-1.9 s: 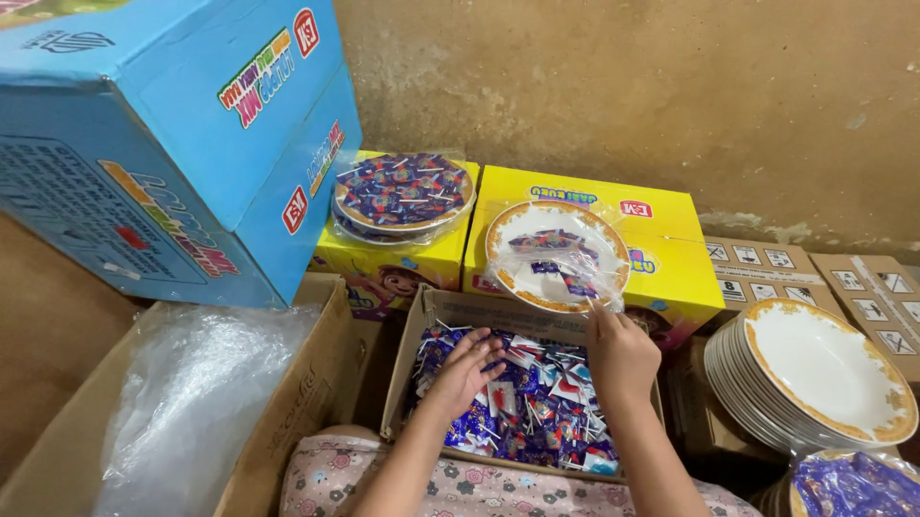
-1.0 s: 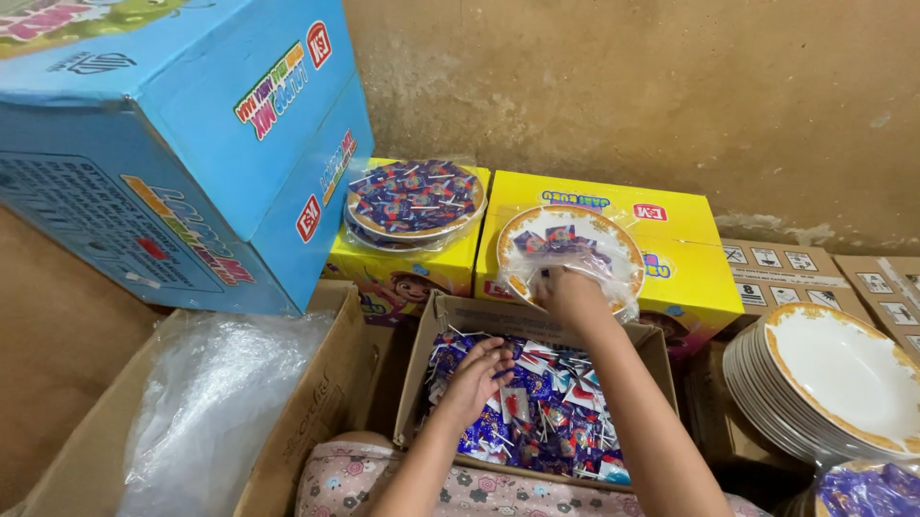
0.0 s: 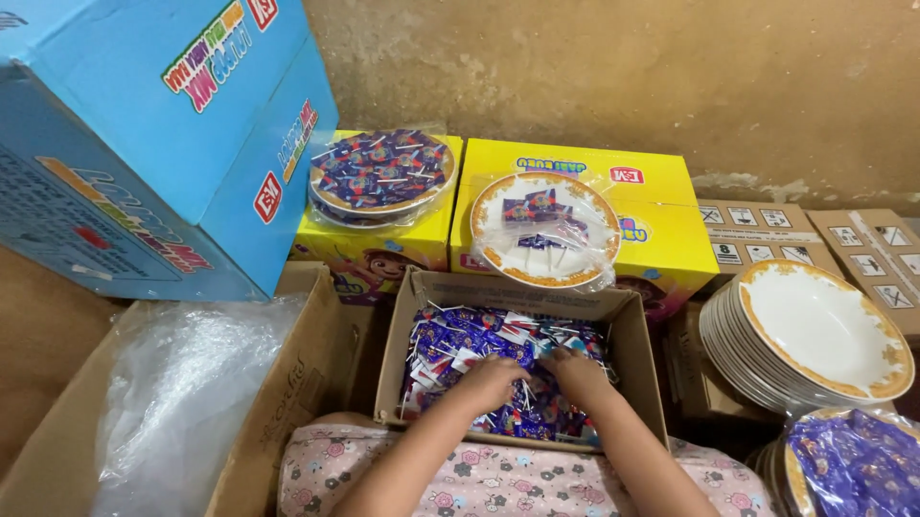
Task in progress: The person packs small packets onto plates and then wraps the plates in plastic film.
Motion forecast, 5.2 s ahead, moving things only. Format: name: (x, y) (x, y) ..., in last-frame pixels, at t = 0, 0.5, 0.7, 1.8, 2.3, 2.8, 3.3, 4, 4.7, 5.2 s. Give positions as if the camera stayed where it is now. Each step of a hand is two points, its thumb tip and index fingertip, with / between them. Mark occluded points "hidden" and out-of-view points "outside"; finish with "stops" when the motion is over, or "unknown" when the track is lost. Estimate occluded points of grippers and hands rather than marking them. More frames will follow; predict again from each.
left hand: (510, 390)/(527, 380) (510, 379)/(508, 377) (497, 329)/(490, 323) (496, 317)/(509, 306) (523, 405)/(524, 395) (512, 420)/(513, 419) (500, 374)/(498, 377) (488, 367)/(502, 360) (536, 367)/(533, 368) (538, 300)/(528, 301)
right hand: (560, 376)/(543, 369) (608, 383)/(591, 381) (611, 349)/(614, 346) (516, 259)/(542, 244) (544, 347)/(546, 341) (561, 413)/(567, 396) (554, 380)/(561, 377) (586, 365)/(587, 378) (562, 247)/(570, 254) (689, 333)/(684, 354)

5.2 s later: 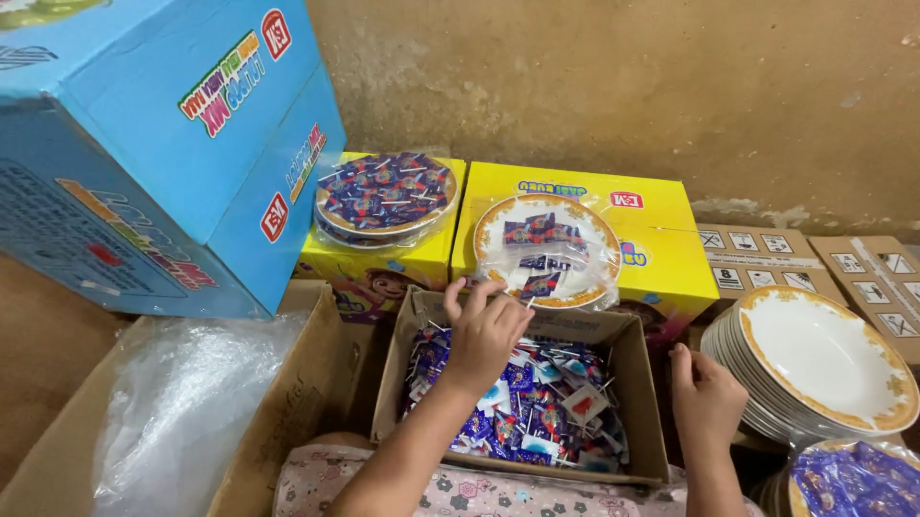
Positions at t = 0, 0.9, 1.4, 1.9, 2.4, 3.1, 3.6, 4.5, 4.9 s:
purple and white packet with blue lollipop: hidden hidden (482, 403) (482, 403) (482, 383) (494, 324) (518, 283) (505, 284) (513, 288)
purple lollipop packet: hidden hidden hidden (538, 355) (539, 327) (540, 277) hidden hidden hidden
left hand: (532, 315)/(522, 315) (549, 318)/(549, 318) (463, 413)/(460, 401) (457, 409)/(463, 406) (460, 409)/(458, 398) (461, 356)/(465, 357) (495, 316)/(495, 311) (502, 311)/(491, 310) (488, 316)/(479, 328)
right hand: (682, 350)/(677, 371) (574, 384)/(573, 381) (548, 380)/(548, 377) (540, 357)/(540, 361) (528, 399)/(541, 400) (565, 317)/(570, 333) (548, 270)/(555, 267) (558, 291)/(553, 274) (560, 288)/(558, 270)

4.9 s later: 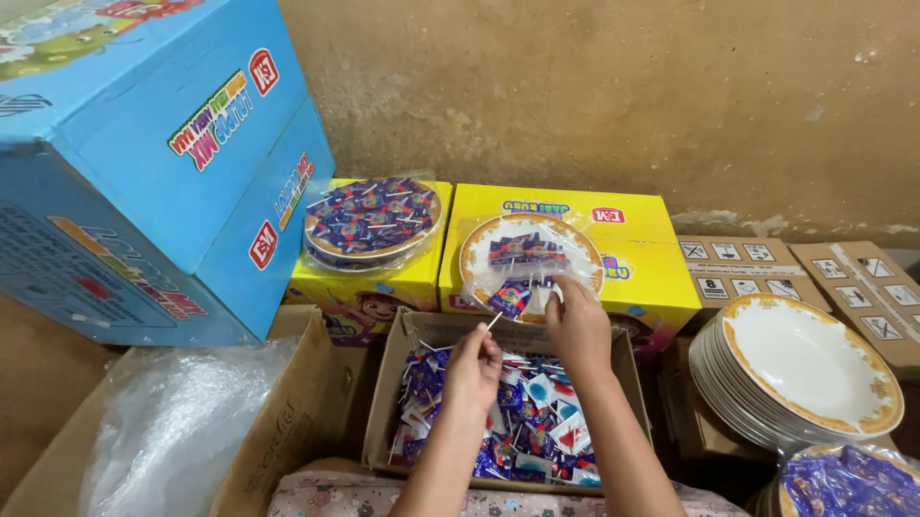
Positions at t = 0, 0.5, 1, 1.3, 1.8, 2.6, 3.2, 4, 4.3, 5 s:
left hand: (486, 327)/(476, 339) (519, 322)/(503, 333) (523, 314)/(503, 315) (519, 325)/(502, 320) (528, 324)/(528, 292) (533, 312)/(531, 296) (485, 409)/(489, 408) (518, 435)/(512, 413) (515, 445)/(514, 430) (484, 407)/(472, 404)
right hand: (554, 297)/(551, 279) (523, 317)/(519, 319) (521, 310)/(527, 322) (522, 297)/(526, 316) (514, 323)/(509, 287) (556, 341)/(555, 349) (549, 395)/(547, 396) (545, 382)/(546, 377) (550, 379)/(547, 376) (543, 382)/(546, 386)

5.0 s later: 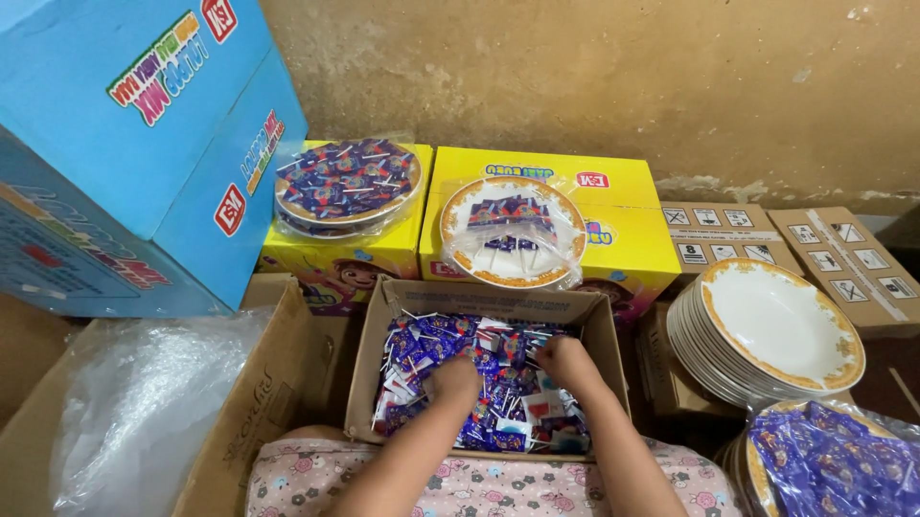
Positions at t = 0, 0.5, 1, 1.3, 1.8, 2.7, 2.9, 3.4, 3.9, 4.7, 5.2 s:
purple lollipop packet: (529, 349) (545, 267) hidden hidden hidden hidden hidden hidden hidden hidden hidden
purple lollipop packet: hidden hidden (512, 278) (531, 261) hidden hidden hidden hidden hidden hidden hidden
left hand: (478, 382)/(465, 379) (451, 376)/(463, 384) (496, 315)/(491, 314) (523, 289)/(523, 288) (510, 267)/(518, 277) (605, 260)/(559, 249) (577, 277)/(549, 263) (532, 394)/(531, 393) (499, 379)/(505, 359) (497, 360)/(503, 352) (492, 346)/(492, 338)
right hand: (539, 357)/(541, 361) (567, 297)/(567, 308) (574, 252)/(575, 260) (575, 272)/(574, 267) (582, 320)/(579, 317) (572, 329)/(569, 332) (574, 336)/(571, 340) (572, 379)/(570, 380) (571, 388)/(569, 390) (555, 361)/(557, 355) (557, 355)/(555, 349)

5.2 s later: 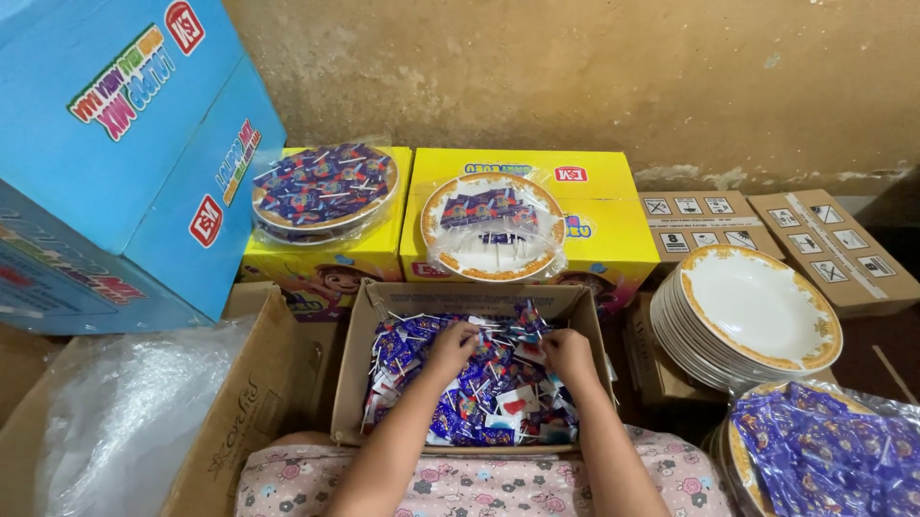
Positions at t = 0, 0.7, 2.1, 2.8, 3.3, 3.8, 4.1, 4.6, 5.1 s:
purple and white packet with blue lollipop: (529, 320) (510, 299) (491, 328) hidden hidden hidden hidden hidden hidden
left hand: (478, 339)/(477, 331) (486, 378)/(487, 379) (507, 354)/(470, 336) (503, 355)/(514, 350) (512, 352)/(516, 356) (465, 368)/(470, 374) (465, 371)/(466, 367) (490, 387)/(483, 374) (471, 367)/(472, 353)
right hand: (540, 344)/(539, 339) (533, 328)/(533, 326) (507, 364)/(502, 379) (531, 247)/(533, 261) (487, 254)/(499, 255) (530, 313)/(520, 307) (538, 342)/(534, 338) (529, 361)/(531, 359) (519, 347)/(520, 343)

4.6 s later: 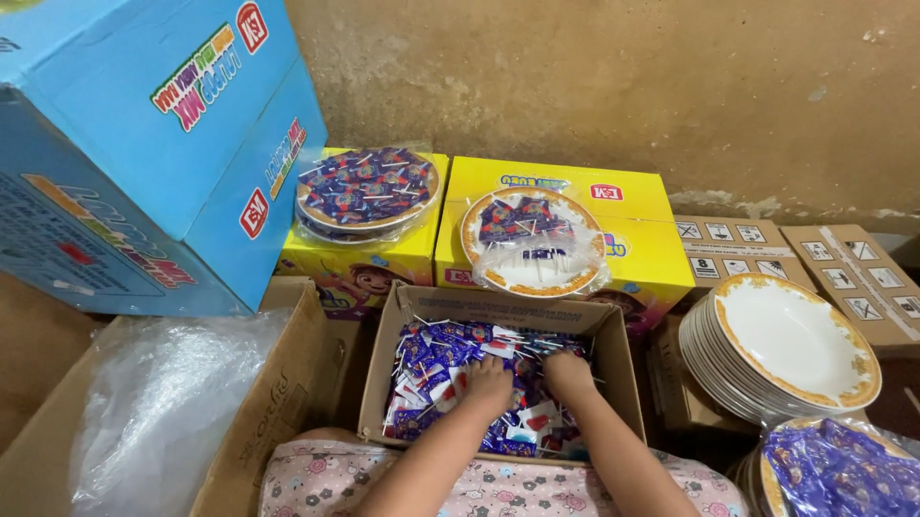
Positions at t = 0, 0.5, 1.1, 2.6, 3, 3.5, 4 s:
purple lollipop packet: hidden (526, 344) hidden (550, 257) hidden hidden hidden
left hand: (514, 395)/(507, 381) (499, 374)/(499, 359) (484, 382)/(507, 366) (527, 366)/(533, 373) (526, 369)/(532, 371) (496, 363)/(497, 359) (505, 349)/(508, 347)
right hand: (552, 372)/(554, 371) (550, 357)/(551, 353) (576, 270)/(573, 273) (555, 270)/(565, 286) (546, 257)/(536, 264) (570, 352)/(571, 352) (547, 377)/(552, 359)

